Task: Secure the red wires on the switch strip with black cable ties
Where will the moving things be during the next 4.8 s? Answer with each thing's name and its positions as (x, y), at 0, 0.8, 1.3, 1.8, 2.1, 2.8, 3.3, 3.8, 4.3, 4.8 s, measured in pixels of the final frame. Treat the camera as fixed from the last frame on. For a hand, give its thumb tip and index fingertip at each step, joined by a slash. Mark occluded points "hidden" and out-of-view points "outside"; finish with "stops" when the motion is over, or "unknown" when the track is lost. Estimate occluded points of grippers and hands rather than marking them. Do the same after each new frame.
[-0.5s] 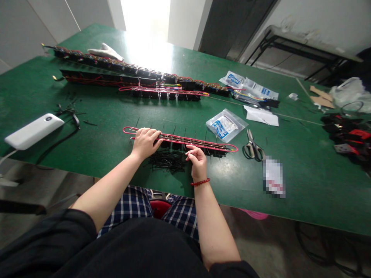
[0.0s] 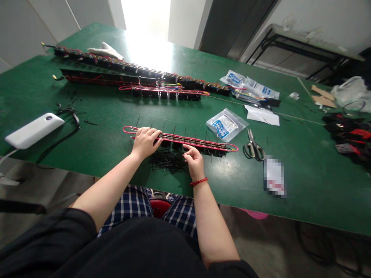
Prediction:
right hand: (185, 155)/(186, 157) (185, 154)/(187, 157) (184, 154)/(186, 157) (193, 151)/(195, 155) (193, 151)/(194, 154) (192, 150)/(194, 153) (193, 147)/(195, 150) stops

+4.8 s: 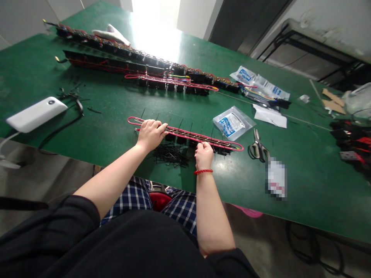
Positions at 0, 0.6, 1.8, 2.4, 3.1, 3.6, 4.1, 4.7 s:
black cable tie: hidden (209, 147) (209, 144) (212, 152) (209, 166) (206, 158) (207, 144) (202, 134)
right hand: (198, 143)/(199, 148) (206, 141)/(202, 142) (206, 140)/(202, 144) (214, 157)/(211, 152) (217, 168)/(215, 173) (212, 161)/(207, 160) (208, 144)/(205, 146) (204, 135)/(204, 130)

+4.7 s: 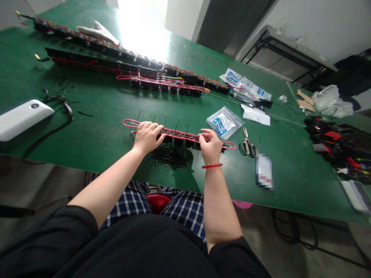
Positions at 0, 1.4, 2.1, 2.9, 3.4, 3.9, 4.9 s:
black cable tie: (199, 134) (184, 124) (179, 126) (177, 130) stops
left hand: (165, 135)/(164, 129) (165, 134)/(164, 128) (165, 135)/(165, 128) (165, 134)/(164, 128) (164, 135)/(165, 126) (171, 139)/(177, 135) (173, 139)/(176, 136)
right hand: (201, 135)/(200, 130) (183, 121)/(186, 121) (181, 125)/(181, 124) (177, 130)/(177, 127) (178, 131)/(176, 131) stops

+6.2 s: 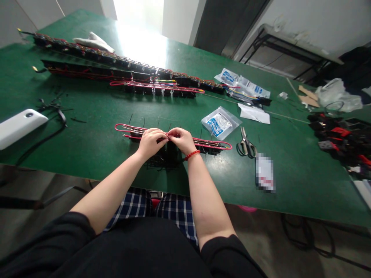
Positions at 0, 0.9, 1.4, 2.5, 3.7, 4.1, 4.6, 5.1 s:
right hand: (169, 136)/(167, 135) (169, 136)/(170, 135) (170, 135)/(175, 133) (170, 136)/(175, 135) (170, 137)/(174, 138) (169, 136)/(170, 131) (169, 135)/(170, 137) (171, 135)/(172, 137)

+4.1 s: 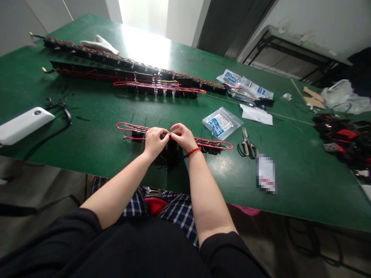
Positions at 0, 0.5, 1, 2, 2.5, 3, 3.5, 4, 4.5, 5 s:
left hand: (169, 133)/(169, 134) (169, 134)/(168, 136) (169, 136)/(169, 137) (156, 137)/(158, 138) (159, 136)/(159, 137) stops
right hand: (170, 135)/(171, 130) (170, 134)/(171, 135) (172, 133)/(173, 135) (171, 134)/(172, 135) (171, 133)/(171, 134) (170, 138)/(168, 139) (169, 143)/(166, 145) (170, 144)/(168, 147) (168, 145)/(165, 146) (166, 148)/(165, 150)

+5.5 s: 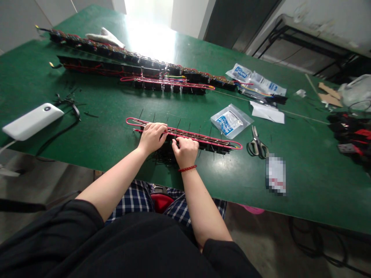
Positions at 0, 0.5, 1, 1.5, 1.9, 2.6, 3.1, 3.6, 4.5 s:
right hand: (174, 139)/(176, 141) (176, 139)/(175, 135) (169, 140)/(176, 134) (176, 139)/(175, 133) (180, 138)/(178, 136) (182, 140)/(179, 140) (179, 140)/(178, 141) (177, 141)/(177, 146) (175, 142)/(175, 144)

